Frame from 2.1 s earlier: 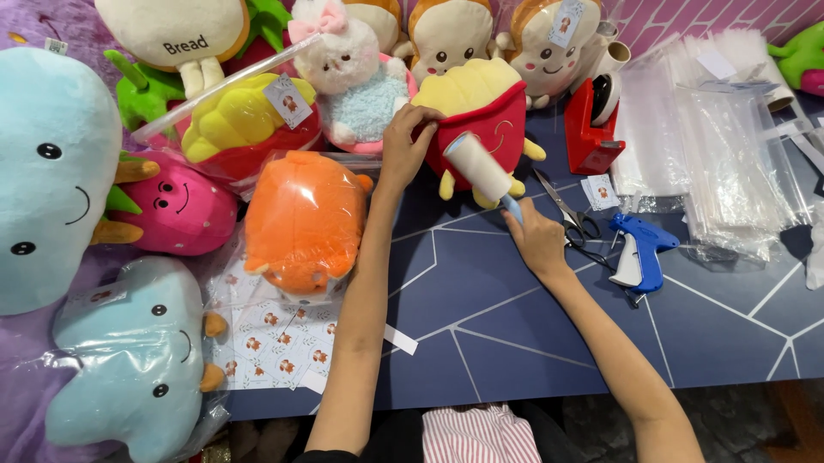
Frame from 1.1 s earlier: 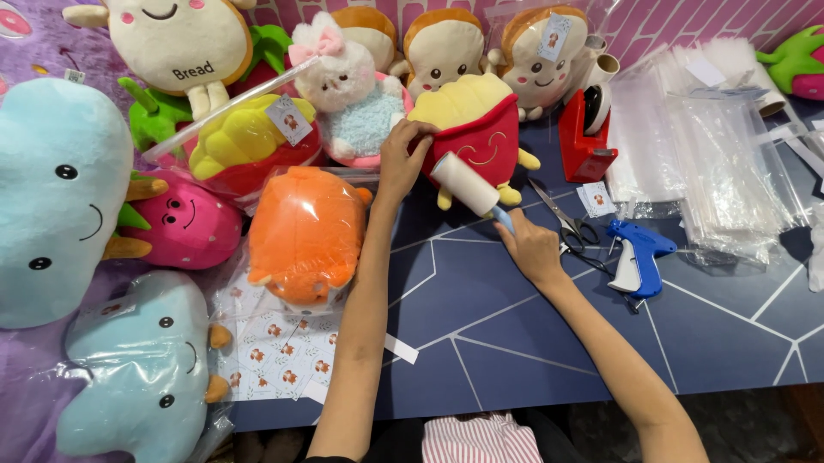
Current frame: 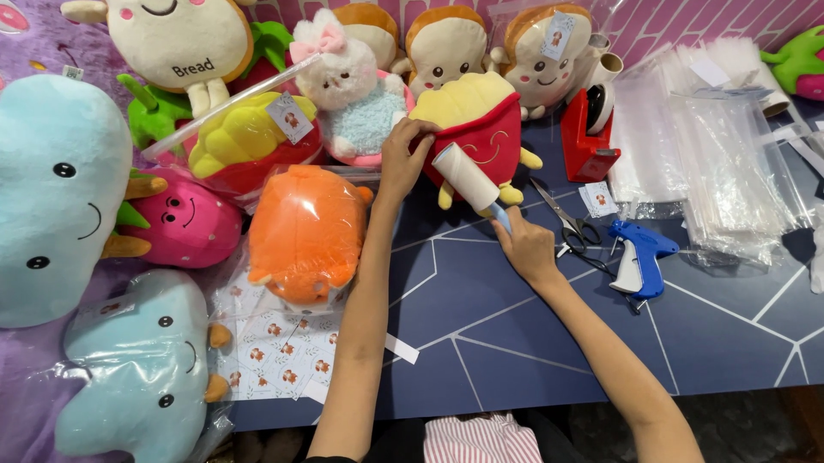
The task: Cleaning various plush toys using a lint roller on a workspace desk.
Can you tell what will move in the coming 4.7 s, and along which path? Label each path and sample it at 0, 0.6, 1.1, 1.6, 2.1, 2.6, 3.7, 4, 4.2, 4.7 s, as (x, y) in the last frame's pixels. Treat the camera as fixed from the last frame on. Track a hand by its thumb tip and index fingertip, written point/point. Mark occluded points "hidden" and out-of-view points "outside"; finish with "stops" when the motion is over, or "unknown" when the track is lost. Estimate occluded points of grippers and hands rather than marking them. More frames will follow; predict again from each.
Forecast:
white lint roller with blue handle: (471, 184) (490, 172) (479, 178) (473, 183) (469, 189) (478, 180) (507, 164) (498, 168) (532, 154) (509, 160)
right hand: (493, 221)/(512, 222) (501, 216)/(518, 218) (496, 219)/(514, 221) (493, 220)/(511, 221) (491, 223)/(509, 224) (496, 220)/(514, 221) (508, 212)/(523, 215) (505, 212)/(521, 215) (525, 201)/(532, 213) (511, 208)/(525, 214)

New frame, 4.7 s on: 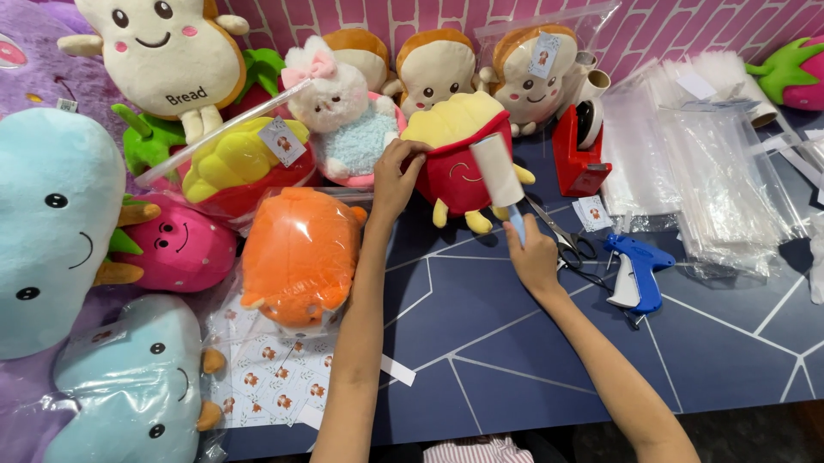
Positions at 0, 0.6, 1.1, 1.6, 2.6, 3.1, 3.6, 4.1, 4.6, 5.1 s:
white lint roller with blue handle: (501, 179) (461, 207) (471, 198) (511, 176) (467, 201) (460, 207) (474, 196) (489, 188) (495, 184) (503, 180)
right hand: (504, 226)/(519, 231) (485, 241)/(501, 240) (489, 239)/(506, 239) (509, 225)/(521, 231) (488, 238)/(505, 239) (486, 241)/(503, 241) (491, 237)/(510, 240) (497, 233)/(514, 236) (499, 232)/(514, 234) (505, 227)/(516, 233)

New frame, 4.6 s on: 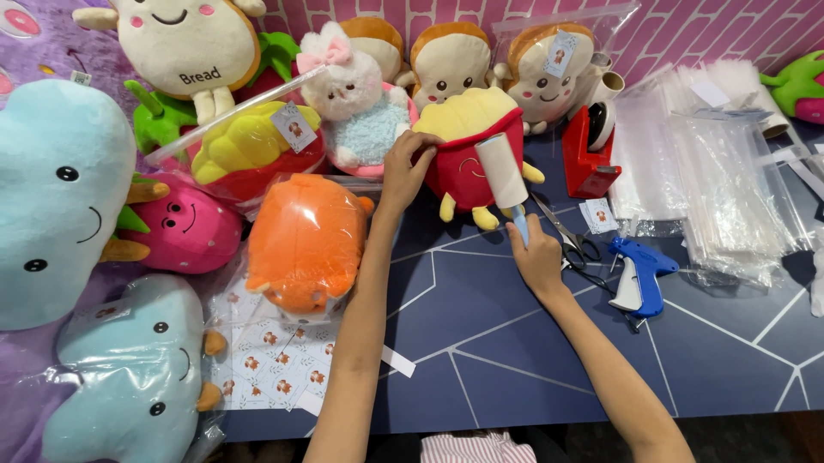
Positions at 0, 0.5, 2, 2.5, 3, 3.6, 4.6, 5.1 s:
white lint roller with blue handle: (505, 180) (513, 177) (468, 205) (499, 184) (514, 176) (518, 176) (469, 202) (487, 190)
right hand: (506, 228)/(521, 231) (512, 223)/(523, 229) (490, 240)/(507, 242) (505, 229)/(519, 237) (514, 223)/(525, 233) (516, 223)/(527, 230) (492, 238)/(508, 239) (500, 232)/(517, 236)

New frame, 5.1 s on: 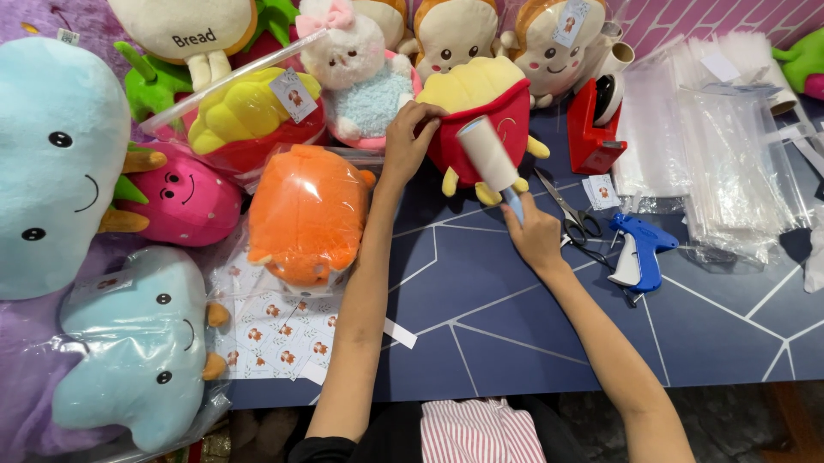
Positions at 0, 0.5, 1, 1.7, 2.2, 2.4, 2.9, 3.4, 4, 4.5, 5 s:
white lint roller with blue handle: (492, 162) (534, 144) (517, 150) (521, 147) (476, 173) (527, 145) (487, 163) (469, 178) (474, 177) (539, 139) (511, 147)
right hand: (504, 206)/(520, 210) (527, 189)/(536, 202) (518, 195)/(530, 203) (520, 193)/(530, 201) (497, 208)/(514, 208) (522, 191)/(532, 200) (503, 204)/(518, 208) (493, 212)/(510, 213) (495, 211)/(512, 213) (530, 183)/(538, 198) (515, 196)/(529, 202)

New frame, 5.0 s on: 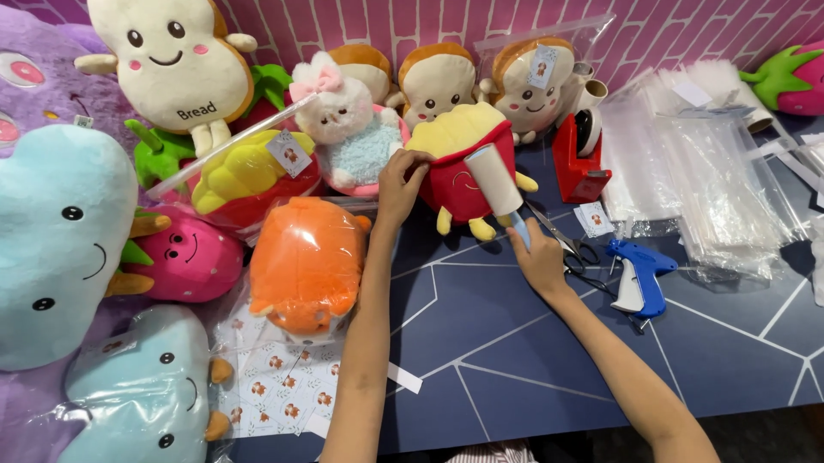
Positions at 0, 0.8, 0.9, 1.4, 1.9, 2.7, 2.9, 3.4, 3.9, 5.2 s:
white lint roller with blue handle: (498, 188) (530, 177) (533, 175) (532, 174) (497, 193) (510, 191) (467, 218) (486, 204) (515, 188) (505, 192)
right hand: (507, 234)/(521, 239) (526, 219)/(534, 236) (528, 219)/(536, 236) (527, 219)/(533, 237) (507, 236)/(522, 241) (512, 235)/(524, 245) (491, 253)/(507, 253) (499, 245)/(516, 249) (515, 233)/(527, 241) (509, 237)/(522, 245)

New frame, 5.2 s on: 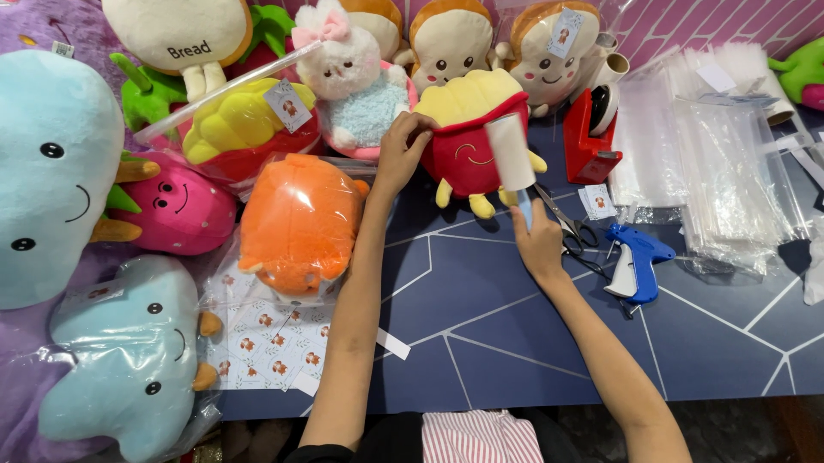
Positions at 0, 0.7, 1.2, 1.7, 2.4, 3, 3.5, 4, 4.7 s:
white lint roller with blue handle: (512, 162) (496, 169) (529, 155) (526, 157) (480, 179) (462, 196) (467, 189) (495, 172) (466, 190)
right hand: (512, 209)/(525, 218) (505, 213)/(522, 215) (523, 202)/(533, 214) (522, 203)/(535, 211) (499, 216)/(519, 219) (490, 227)/(510, 227) (493, 224)/(511, 225) (504, 216)/(523, 222) (493, 225)/(513, 229)

